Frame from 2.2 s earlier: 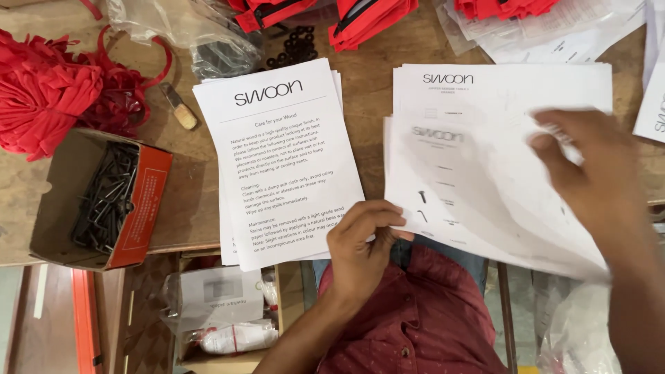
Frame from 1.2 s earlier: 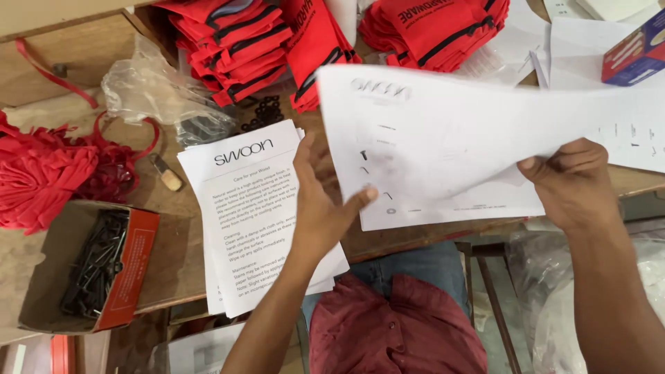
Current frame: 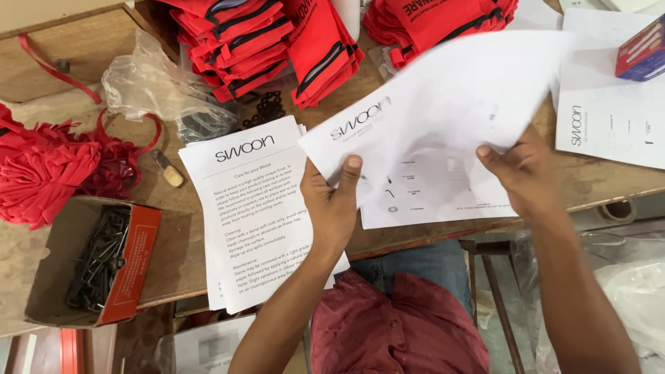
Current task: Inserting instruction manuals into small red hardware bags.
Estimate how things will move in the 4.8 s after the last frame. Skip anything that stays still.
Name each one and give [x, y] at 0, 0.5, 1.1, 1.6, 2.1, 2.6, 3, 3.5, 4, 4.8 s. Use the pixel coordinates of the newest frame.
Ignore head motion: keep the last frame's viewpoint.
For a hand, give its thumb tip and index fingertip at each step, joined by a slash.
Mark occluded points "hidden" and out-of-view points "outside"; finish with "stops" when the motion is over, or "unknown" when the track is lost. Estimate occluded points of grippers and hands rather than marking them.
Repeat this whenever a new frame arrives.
white instruction sheets (folded set): [436, 109] [426, 156] [427, 158] [389, 188] [379, 190] [382, 193] [385, 198] [383, 195] [389, 194] [390, 154]
left hand: [357, 158]/[347, 143] [321, 154]/[303, 135] [329, 173]/[324, 155] [329, 172]/[321, 154] [330, 174]/[324, 155] [326, 173]/[322, 158] [328, 175]/[322, 155] [327, 173]/[321, 156] [328, 171]/[329, 161] [414, 234]/[398, 200]
right hand: [482, 155]/[491, 122] [513, 142]/[512, 127] [512, 142]/[537, 110] [444, 221]/[400, 187] [429, 232]/[382, 208] [401, 200]/[388, 157] [374, 173]/[379, 136] [414, 207]/[416, 174] [435, 195]/[438, 167] [451, 177]/[437, 141]

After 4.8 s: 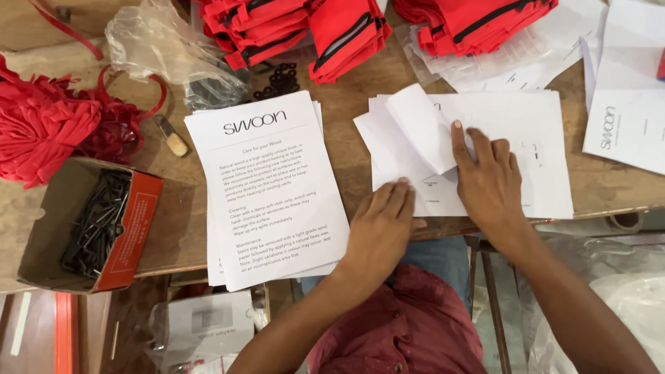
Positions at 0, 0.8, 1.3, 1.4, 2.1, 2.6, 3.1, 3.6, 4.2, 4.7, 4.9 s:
white instruction sheets (folded set): [405, 140] [386, 143] [390, 142] [389, 144] [403, 142] [396, 137] [393, 136] [385, 136] [395, 142] [411, 167] [429, 156]
left hand: [425, 226]/[411, 190] [404, 220]/[395, 210] [404, 220]/[395, 205] [408, 220]/[398, 200] [425, 198]/[422, 171] [419, 180]/[431, 154] [422, 182]/[430, 152] [420, 192]/[417, 161] [417, 190]/[421, 161] [410, 175]/[424, 144] [385, 160]/[395, 152]
right hand: [468, 168]/[456, 128] [418, 189]/[396, 156] [417, 193]/[387, 162] [416, 195]/[386, 163] [452, 178]/[451, 141] [470, 192]/[445, 160] [466, 197]/[442, 161] [415, 114]/[398, 95] [461, 186]/[444, 162] [433, 167]/[439, 159] [456, 137]/[460, 128]

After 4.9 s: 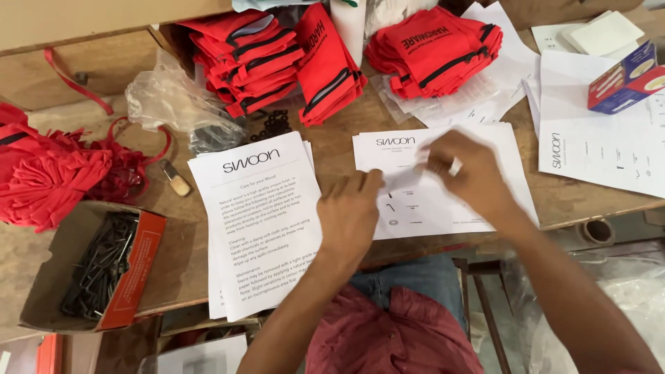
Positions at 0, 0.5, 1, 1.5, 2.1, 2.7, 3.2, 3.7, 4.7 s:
white instruction sheets (folded set): [400, 177] [382, 210] [378, 213] [374, 205] [454, 152] [439, 153] [439, 153] [439, 153] [494, 142]
red hardware bag: [436, 48] [432, 41] [431, 41] [441, 81] [370, 157] [374, 165] [361, 173] [367, 190] [379, 168]
left hand: [366, 184]/[373, 177] [356, 205]/[353, 199] [359, 206]/[353, 201] [347, 204]/[344, 204] [412, 196]/[403, 171] [424, 197]/[420, 186] [419, 189]/[417, 182] [419, 201]/[422, 187] [409, 200]/[403, 203]
right hand: [426, 163]/[428, 155] [433, 89]/[428, 85] [424, 95]/[413, 84] [446, 84]/[449, 91] [454, 190]/[509, 140] [443, 204]/[436, 198] [431, 201]/[426, 181] [429, 197]/[420, 193] [493, 172]/[532, 143]

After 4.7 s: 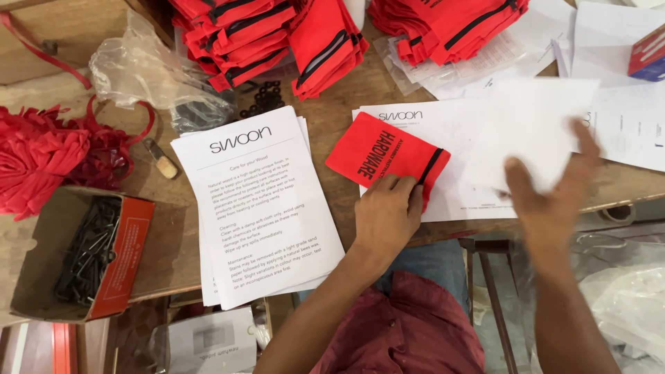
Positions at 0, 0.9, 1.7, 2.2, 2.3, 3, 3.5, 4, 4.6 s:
white instruction sheets (folded set): [528, 135] [471, 216] [450, 224] [443, 218] [444, 223] [434, 232] [444, 214] [447, 209] [445, 222]
red hardware bag: [387, 158] [384, 157] [366, 157] [373, 147] [382, 142] [385, 146] [375, 150] [379, 138] [381, 146]
left hand: [419, 188]/[411, 192] [419, 191]/[414, 190] [417, 171]/[411, 171] [419, 170]/[419, 166] [422, 183]/[426, 177] [401, 200]/[417, 172] [403, 197]/[411, 180] [402, 171]/[367, 148] [420, 190]/[380, 158]
right hand: [515, 159]/[566, 128] [476, 224]/[483, 185] [452, 232]/[454, 191] [441, 232]/[436, 189] [441, 223]/[443, 187] [440, 203]/[436, 222] [467, 224]/[459, 226] [467, 220]/[459, 221] [465, 233]/[458, 222]

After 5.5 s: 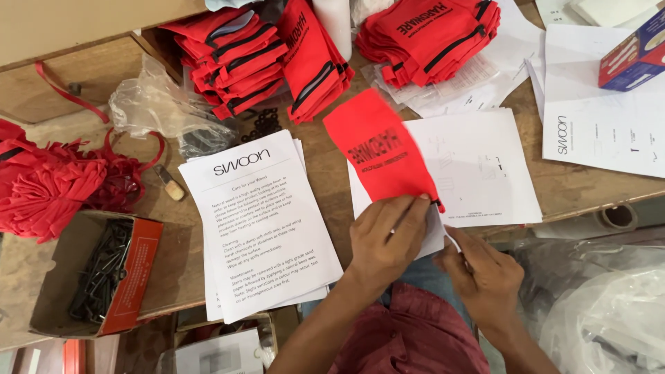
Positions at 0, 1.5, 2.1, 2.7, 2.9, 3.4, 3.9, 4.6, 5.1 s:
white instruction sheets (folded set): [432, 234] [434, 203] hidden hidden hidden hidden hidden hidden hidden
red hardware bag: [381, 154] [393, 175] [400, 170] [390, 178] [386, 179] [303, 71] [294, 64] [285, 76] [296, 92]
left hand: [418, 211]/[423, 196] [404, 225]/[416, 205] [412, 218]/[361, 178] [401, 216]/[390, 194] [390, 209]/[385, 195] [364, 226]/[367, 215] [342, 265]/[339, 249] [328, 286]/[336, 248] [330, 271]/[331, 246]
right hand: [449, 246]/[449, 225] [428, 219]/[450, 188] [438, 208]/[438, 197] [455, 211]/[438, 194] [434, 210]/[428, 203] [348, 81]/[337, 42] [336, 67]/[333, 58] [318, 71]/[318, 40] [390, 237]/[379, 205]

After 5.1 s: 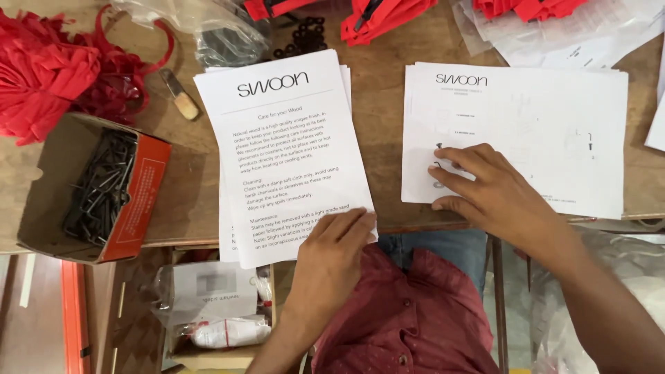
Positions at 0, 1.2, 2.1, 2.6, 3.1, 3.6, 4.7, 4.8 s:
Swoon wood care sheet: [286, 158] [291, 161] [291, 160] [361, 151] [381, 193] [347, 192] [513, 207] [516, 171]
Swoon assembly diagram sheet: [513, 140] [513, 148] [509, 149] [562, 135] [491, 158] [460, 182] [559, 194] [559, 162]
left hand: [364, 240]/[371, 213] [360, 228]/[346, 212] [363, 226]/[351, 214] [393, 246]/[397, 244] [398, 261]/[411, 252] [391, 258]/[398, 252] [366, 188]/[339, 117] [365, 155]/[367, 108]
right hand: [439, 213]/[433, 173] [455, 86]/[465, 75] [481, 74]/[467, 71] [586, 52]/[600, 54] [409, 120]/[406, 122] [382, 121]/[381, 97] outside/[648, 151] [645, 126]/[639, 122]

